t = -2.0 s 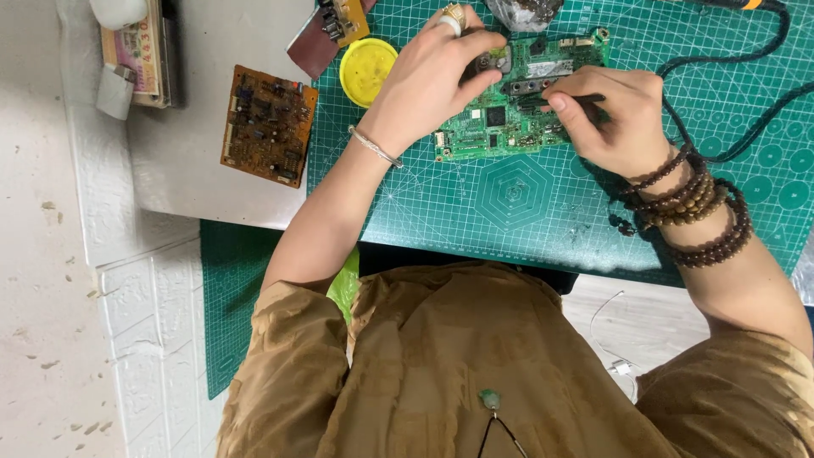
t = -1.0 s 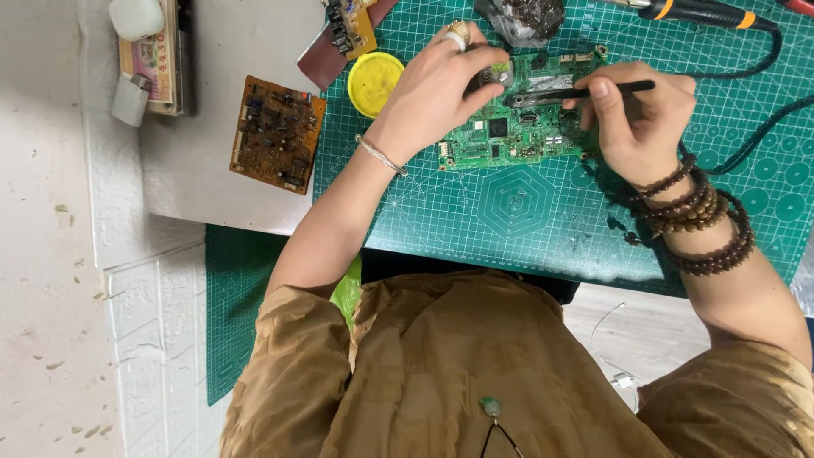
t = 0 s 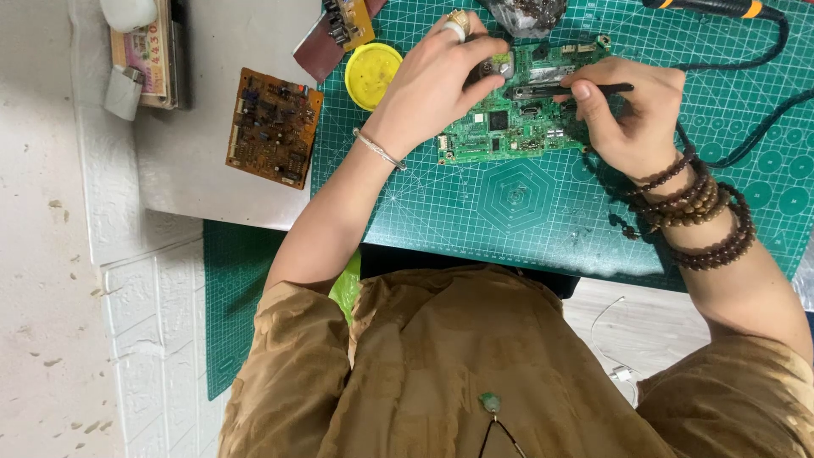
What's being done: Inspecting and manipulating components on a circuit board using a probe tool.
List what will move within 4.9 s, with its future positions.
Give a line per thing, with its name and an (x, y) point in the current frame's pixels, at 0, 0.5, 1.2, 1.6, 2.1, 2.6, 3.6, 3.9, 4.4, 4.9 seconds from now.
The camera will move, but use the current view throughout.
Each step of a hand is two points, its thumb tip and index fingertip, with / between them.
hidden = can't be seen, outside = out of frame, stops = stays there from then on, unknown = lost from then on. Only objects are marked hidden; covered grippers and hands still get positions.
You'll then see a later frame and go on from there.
black tweezers: (572, 90) (573, 90) (573, 90) (573, 90) (570, 103) (561, 126) (550, 138) (554, 134) (556, 122) (556, 119)
right hand: (579, 79)/(572, 92) (582, 79)/(572, 90) (579, 79)/(570, 88) (582, 80)/(570, 90) (563, 101)/(558, 96) (540, 126)/(551, 121) (518, 148)/(531, 138) (537, 132)/(545, 124) (547, 122)/(554, 120) (545, 122)/(553, 120)

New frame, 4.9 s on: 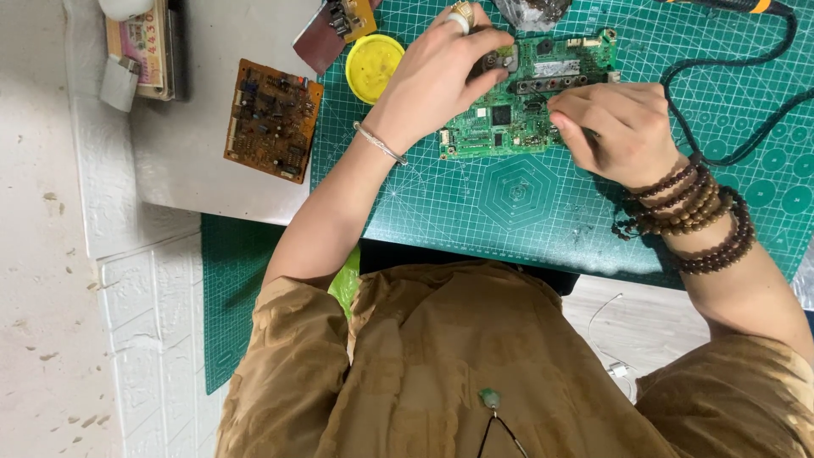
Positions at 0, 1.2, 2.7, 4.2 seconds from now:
black tweezers: (562, 113) (534, 118) (565, 108) (573, 91)
right hand: (551, 116)/(560, 114) (519, 138)/(539, 135) (556, 110)/(560, 103) (584, 85)/(576, 86)

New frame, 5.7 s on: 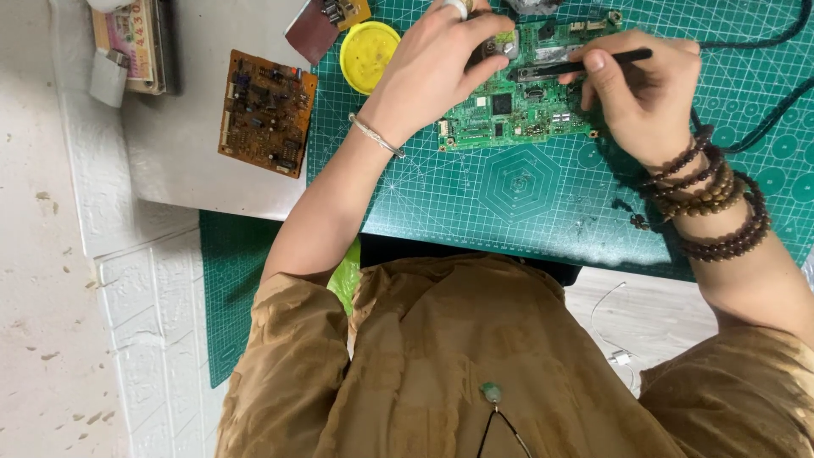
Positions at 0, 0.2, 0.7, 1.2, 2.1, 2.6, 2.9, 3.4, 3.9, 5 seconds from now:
right hand: (590, 53)/(577, 60) (596, 50)/(579, 61) (591, 59)/(579, 67) (582, 74)/(570, 77) (578, 75)/(568, 78) (599, 61)/(583, 64) (591, 63)/(579, 67) (592, 65)/(578, 66) (583, 68)/(575, 77) (585, 69)/(571, 73)

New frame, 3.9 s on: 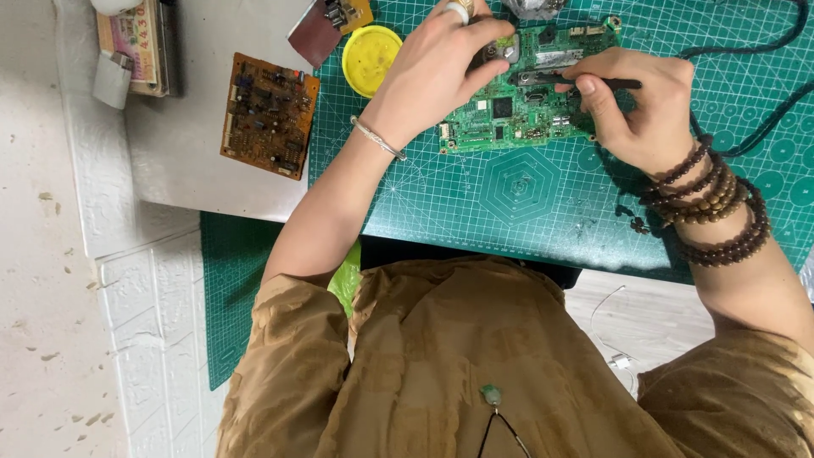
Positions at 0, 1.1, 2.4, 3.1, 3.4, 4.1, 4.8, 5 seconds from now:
black tweezers: (579, 80) (578, 80) (575, 85) (570, 88) (569, 90) (566, 76) (583, 59) (587, 55)
right hand: (582, 73)/(574, 81) (584, 73)/(571, 78) (577, 79)/(564, 79) (569, 85)/(560, 80) (565, 87)/(558, 89) (558, 72)/(558, 69) (582, 43)/(573, 53) (592, 36)/(579, 49)

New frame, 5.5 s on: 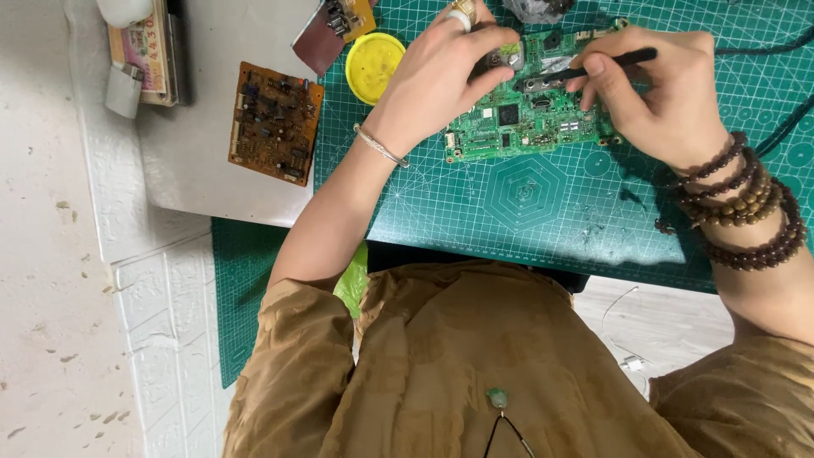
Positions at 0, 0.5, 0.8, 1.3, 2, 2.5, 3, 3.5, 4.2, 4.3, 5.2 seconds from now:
black tweezers: (589, 69) (579, 74) (568, 71) (556, 93) (558, 68) (579, 71) (593, 77) (575, 90) (575, 79) (572, 80) (564, 69)
right hand: (585, 54)/(581, 67) (573, 69)/(569, 72) (550, 72)/(553, 67) (544, 96)/(551, 82) (541, 63)/(549, 65) (569, 74)/(569, 64) (583, 92)/(590, 67) (565, 101)/(572, 88) (559, 87)/(567, 71) (556, 87)/(567, 71) (551, 74)/(556, 61)

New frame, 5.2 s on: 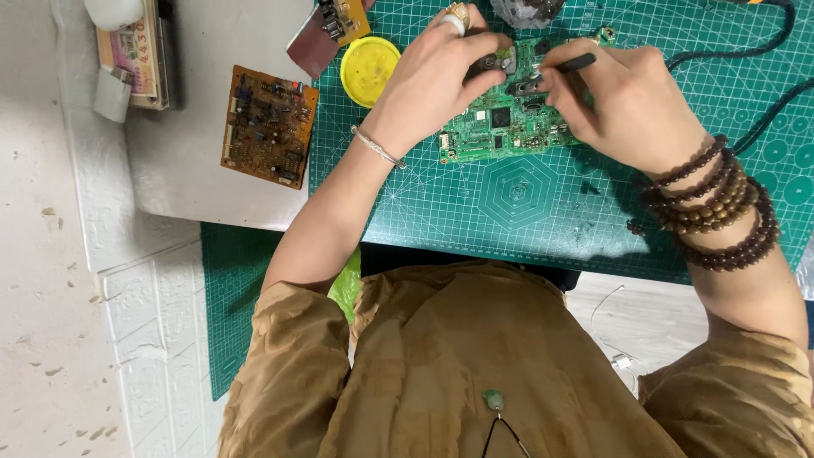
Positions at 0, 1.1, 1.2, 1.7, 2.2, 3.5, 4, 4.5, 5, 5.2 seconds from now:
black tweezers: (556, 73) (582, 101) (582, 105) (587, 100) (588, 102) (588, 113) (569, 112) (564, 114) (565, 116) (560, 126)
right hand: (544, 77)/(548, 65) (564, 107)/(559, 101) (572, 106)/(568, 105) (584, 92)/(570, 99) (597, 87)/(577, 101) (600, 119)/(570, 111) (572, 118)/(561, 99) (569, 124)/(561, 111) (564, 130)/(561, 112) (555, 136)/(551, 121)

